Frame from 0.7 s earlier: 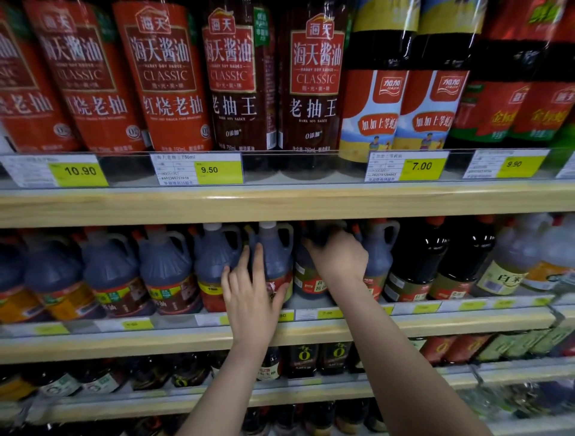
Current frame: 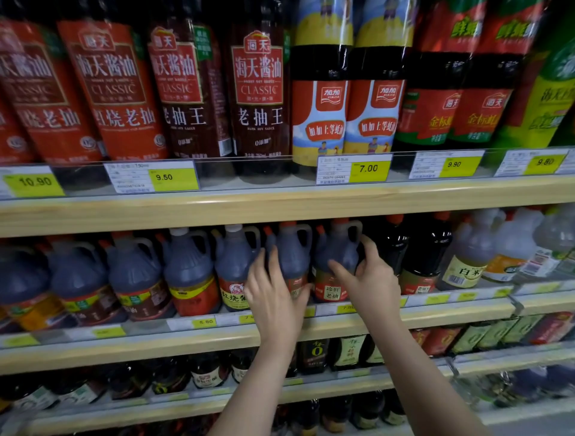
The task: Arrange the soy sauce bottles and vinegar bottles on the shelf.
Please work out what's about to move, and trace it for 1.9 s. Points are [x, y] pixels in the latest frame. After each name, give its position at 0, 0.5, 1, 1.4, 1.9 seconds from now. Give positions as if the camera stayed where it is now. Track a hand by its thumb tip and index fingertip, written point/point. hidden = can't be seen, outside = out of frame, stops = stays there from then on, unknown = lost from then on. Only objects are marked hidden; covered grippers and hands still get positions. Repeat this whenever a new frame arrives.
left hand: [309, 289]/[274, 249] [310, 280]/[276, 246] [208, 291]/[174, 267] [210, 291]/[170, 260] [197, 291]/[160, 263]
right hand: [330, 260]/[359, 234] [322, 268]/[353, 232] [242, 282]/[264, 248] [220, 268]/[254, 245] [210, 269]/[245, 234]

